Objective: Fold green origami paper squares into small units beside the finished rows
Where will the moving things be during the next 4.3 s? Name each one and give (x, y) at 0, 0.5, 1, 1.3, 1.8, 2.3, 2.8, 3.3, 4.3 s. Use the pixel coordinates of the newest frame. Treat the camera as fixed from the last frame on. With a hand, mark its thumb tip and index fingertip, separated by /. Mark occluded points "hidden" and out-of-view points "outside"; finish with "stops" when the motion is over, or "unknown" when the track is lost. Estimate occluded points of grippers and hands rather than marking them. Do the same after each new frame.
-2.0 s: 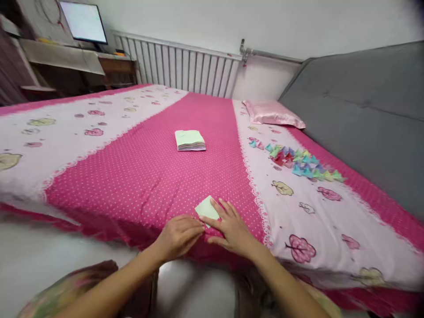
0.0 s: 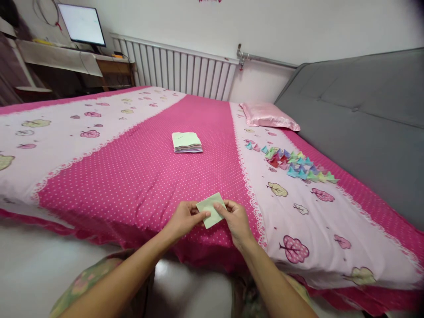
folded green origami paper: (212, 210) (214, 216) (215, 211) (212, 219) (208, 211) (209, 207) (205, 206) (206, 208) (208, 214)
left hand: (212, 214)/(210, 217) (212, 216)/(206, 221) (211, 224)/(208, 212) (212, 214)/(211, 208) (207, 206)/(209, 215) (206, 204)/(214, 199) (202, 204)/(209, 199) (201, 204)/(208, 201) (205, 205)/(210, 213)
right hand: (216, 205)/(215, 206) (217, 204)/(215, 207) (224, 199)/(217, 201) (218, 203)/(211, 208) (213, 207)/(211, 204) (221, 202)/(220, 199) (214, 227)/(212, 203) (214, 223)/(212, 202) (213, 218)/(206, 212)

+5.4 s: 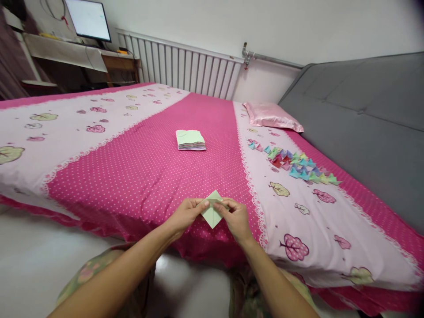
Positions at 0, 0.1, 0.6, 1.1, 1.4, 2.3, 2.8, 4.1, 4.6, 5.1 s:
folded green origami paper: (213, 209) (213, 208) (212, 207) (207, 216) (207, 213) (212, 211) (212, 210) (213, 209) (211, 201) (215, 200)
left hand: (212, 202)/(220, 205) (211, 201)/(219, 205) (209, 199)/(215, 206) (210, 200)/(211, 210) (209, 197)/(212, 208) (213, 210)/(212, 218) (209, 203)/(207, 215) (209, 200)/(213, 211) (212, 205)/(213, 203) (209, 201)/(208, 208)
right hand: (217, 204)/(214, 205) (219, 203)/(218, 205) (221, 201)/(229, 204) (212, 210)/(218, 199) (216, 205)/(219, 200) (217, 205)/(220, 211) (217, 203)/(218, 207) (220, 202)/(222, 203) (222, 200)/(223, 198) (217, 205)/(217, 198)

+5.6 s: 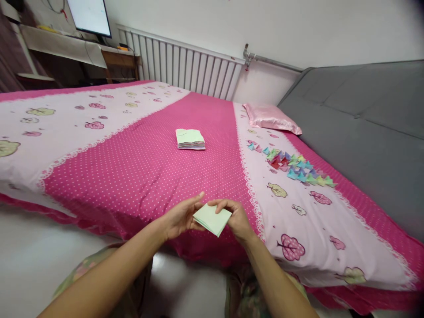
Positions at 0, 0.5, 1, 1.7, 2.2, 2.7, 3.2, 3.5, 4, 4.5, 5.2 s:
folded green origami paper: (213, 218) (202, 202) (202, 205) (205, 212) (207, 214) (212, 211) (209, 208) (209, 209) (208, 209) (212, 219) (214, 218)
left hand: (205, 195)/(214, 209) (200, 198)/(204, 197) (199, 199)/(204, 198) (203, 203)/(207, 205) (207, 204)/(209, 209) (213, 210)/(218, 211) (210, 205)/(214, 206) (210, 206)/(214, 206) (210, 206)/(213, 209) (213, 213)/(205, 226) (213, 208)/(211, 221)
right hand: (214, 215)/(217, 213) (219, 212)/(213, 196) (215, 210)/(211, 202) (211, 214)/(205, 209) (209, 213)/(207, 210) (210, 208)/(214, 207) (216, 202)/(221, 204) (218, 201)/(225, 199) (218, 202)/(220, 196) (214, 204)/(215, 212) (219, 200)/(219, 210)

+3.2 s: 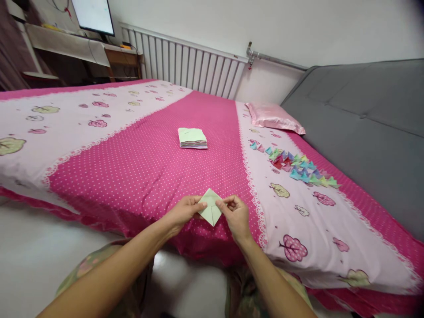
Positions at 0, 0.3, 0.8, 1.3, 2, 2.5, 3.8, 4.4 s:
folded green origami paper: (211, 207) (211, 208) (210, 208) (214, 219) (216, 218) (210, 223) (204, 214) (202, 210)
left hand: (212, 204)/(216, 205) (212, 205)/(216, 205) (212, 205)/(215, 208) (215, 213)/(207, 225) (215, 207)/(213, 220) (216, 213)/(212, 220) (208, 198)/(210, 208) (203, 196)/(205, 202)
right hand: (218, 202)/(223, 204) (221, 201)/(227, 198) (220, 202)/(222, 196) (217, 203)/(217, 211) (221, 199)/(221, 209) (212, 205)/(211, 208) (214, 205)/(215, 213) (216, 211)/(209, 203)

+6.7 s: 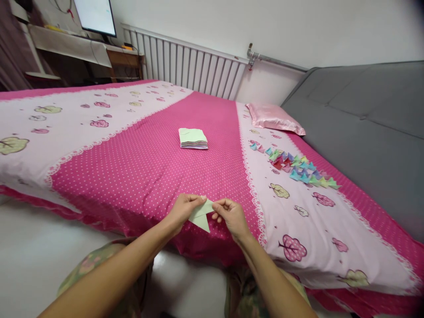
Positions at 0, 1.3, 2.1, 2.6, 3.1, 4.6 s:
folded green origami paper: (202, 214) (211, 218) (214, 218) (218, 214) (219, 217) (215, 214)
left hand: (208, 197)/(208, 209) (213, 209)/(210, 208) (212, 206)/(212, 209) (206, 205)/(216, 198) (210, 212)/(222, 205) (221, 220)/(222, 228)
right hand: (213, 204)/(213, 207) (211, 212)/(214, 211) (218, 202)/(223, 207) (225, 196)/(227, 205) (223, 198)/(223, 206) (213, 210)/(215, 210)

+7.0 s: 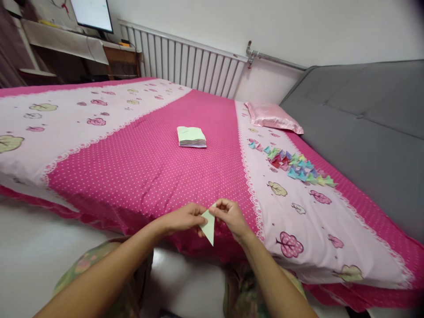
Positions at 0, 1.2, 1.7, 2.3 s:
folded green origami paper: (209, 226) (207, 209) (206, 206) (206, 201)
left hand: (211, 224)/(210, 230) (209, 197)/(211, 210) (206, 194)/(211, 203) (203, 193)/(209, 196)
right hand: (210, 209)/(214, 211) (220, 195)/(218, 204) (227, 192)/(223, 198) (211, 203)/(212, 200)

